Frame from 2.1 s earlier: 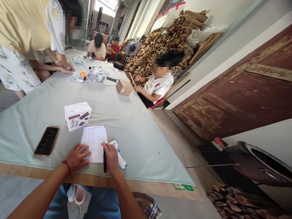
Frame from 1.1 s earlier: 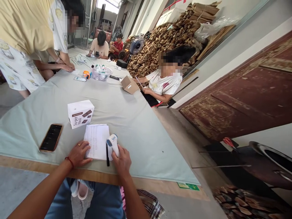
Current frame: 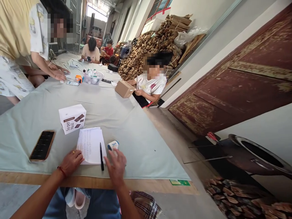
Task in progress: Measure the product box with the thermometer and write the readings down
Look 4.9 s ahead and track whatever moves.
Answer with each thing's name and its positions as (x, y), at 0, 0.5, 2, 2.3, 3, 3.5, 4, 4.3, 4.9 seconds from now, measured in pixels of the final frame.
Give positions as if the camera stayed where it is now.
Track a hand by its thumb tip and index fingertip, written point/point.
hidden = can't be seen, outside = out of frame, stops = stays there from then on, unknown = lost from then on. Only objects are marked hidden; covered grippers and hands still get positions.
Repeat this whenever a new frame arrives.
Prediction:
black pen: (101, 156) (99, 148) (101, 156) (101, 156) (100, 150) (101, 148) (103, 146) (104, 144) (105, 150)
stack of white paper sheets: (91, 145) (91, 146) (93, 145) (93, 146) (94, 145) (95, 143) (97, 141) (99, 141) (96, 142)
left hand: (83, 157)/(81, 159) (77, 155)/(79, 152) (81, 154)/(82, 149) (81, 154)/(82, 148) (83, 161)/(85, 151) (84, 157)/(84, 144) (84, 162)/(88, 147) (84, 166)/(94, 156) (85, 160)/(86, 146)
right hand: (105, 156)/(107, 151) (100, 150)/(98, 150) (84, 162)/(86, 156) (84, 162)/(84, 160) (101, 154)/(99, 154) (100, 154)/(98, 152) (105, 154)/(103, 151) (104, 154)/(102, 151) (98, 156)/(97, 154)

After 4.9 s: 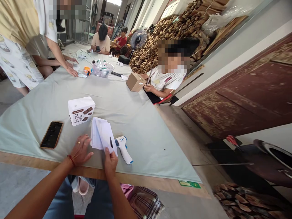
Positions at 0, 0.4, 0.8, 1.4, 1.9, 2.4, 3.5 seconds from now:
white and blue infrared thermometer: (124, 150) (124, 150) (121, 144) (125, 144) (128, 148) stops
black pen: (111, 144) (111, 149) (111, 149) (111, 149) (110, 151) (115, 150) (111, 151)
stack of white paper sheets: (103, 135) (100, 138) (100, 138) (101, 140) (101, 146) stops
left hand: (92, 152)/(93, 138) (93, 149)/(92, 141) (94, 150)/(90, 135) (95, 124)/(98, 122) (92, 127)/(93, 127) (93, 130)/(95, 128) (83, 119)/(73, 110)
right hand: (105, 149)/(103, 147) (92, 154)/(89, 150) (117, 147)/(118, 143) (123, 151)/(124, 146) (110, 156)/(110, 150) (116, 156)/(114, 150) (117, 150)/(118, 144)

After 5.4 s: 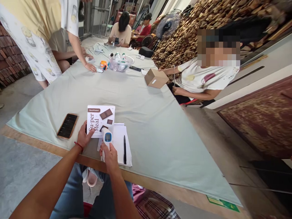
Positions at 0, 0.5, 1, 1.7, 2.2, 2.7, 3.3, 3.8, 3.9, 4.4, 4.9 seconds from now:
white and blue infrared thermometer: (107, 140) (116, 148) (132, 154) (132, 148) (142, 145) (142, 150) stops
black pen: (125, 150) (125, 150) (125, 150) (125, 150) (125, 150) (125, 147) (126, 156) (130, 162) stops
white Super Meal product box: (100, 120) (100, 121) (98, 104) (100, 105) stops
left hand: (94, 129)/(91, 121) (95, 132)/(92, 122) (92, 114)/(84, 107) (106, 152)/(106, 133) (107, 150)/(107, 134) (108, 154)/(109, 138) stops
right hand: (103, 142)/(102, 147) (115, 152)/(114, 145) (128, 158)/(128, 150) (128, 152)/(129, 147) (137, 149)/(145, 145) (126, 148)/(123, 138) (119, 149)/(116, 147) (118, 152)/(118, 152) (118, 153)/(117, 154) stops

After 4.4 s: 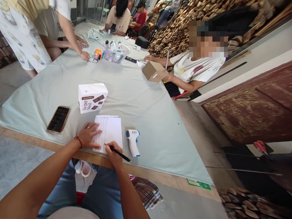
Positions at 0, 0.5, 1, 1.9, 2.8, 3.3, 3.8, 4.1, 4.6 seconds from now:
white and blue infrared thermometer: (133, 142) (133, 142) (133, 142) (133, 142) (130, 137) (112, 133) (96, 124) stops
black pen: (118, 153) (119, 153) (119, 153) (118, 155) (111, 136) stops
white Super Meal product box: (93, 98) (93, 98) (93, 98) (93, 98) (90, 103) (89, 107) stops
right hand: (108, 146)/(107, 148) (109, 146)/(108, 148) (109, 146)/(108, 148) (109, 147)/(109, 149) (126, 139)/(134, 136) (110, 135)/(107, 137) (91, 126)/(92, 132) stops

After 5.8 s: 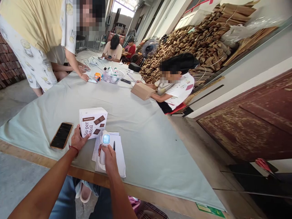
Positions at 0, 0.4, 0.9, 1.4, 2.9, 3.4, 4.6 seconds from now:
white and blue infrared thermometer: (104, 145) (125, 155) (130, 157) (132, 162) stops
black pen: (114, 148) (114, 148) (114, 148) (116, 152) (124, 171) stops
white Super Meal product box: (93, 122) (92, 121) (94, 120) (98, 118) stops
left hand: (89, 134)/(80, 124) (88, 133)/(80, 123) (83, 132)/(81, 136) (86, 136)/(83, 131) (101, 165)/(102, 147) stops
right hand: (102, 145)/(100, 149) (120, 157)/(117, 157) (126, 160)/(130, 156) (111, 151)/(112, 145) (112, 165)/(111, 166) stops

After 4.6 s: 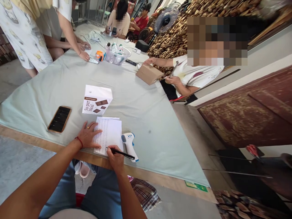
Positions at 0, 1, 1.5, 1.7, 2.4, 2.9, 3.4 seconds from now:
white and blue infrared thermometer: (130, 146) (130, 146) (130, 146) (128, 140) (111, 133) (97, 125) (96, 124)
black pen: (121, 153) (122, 153) (115, 135) (112, 129) stops
white Super Meal product box: (97, 100) (97, 100) (97, 100) (97, 100) (94, 106) stops
right hand: (109, 149)/(107, 149) (110, 149)/(108, 150) (120, 131)/(114, 122) (125, 133)/(126, 124) (104, 134)/(102, 138) (94, 130)/(93, 135) (94, 127)/(92, 132)

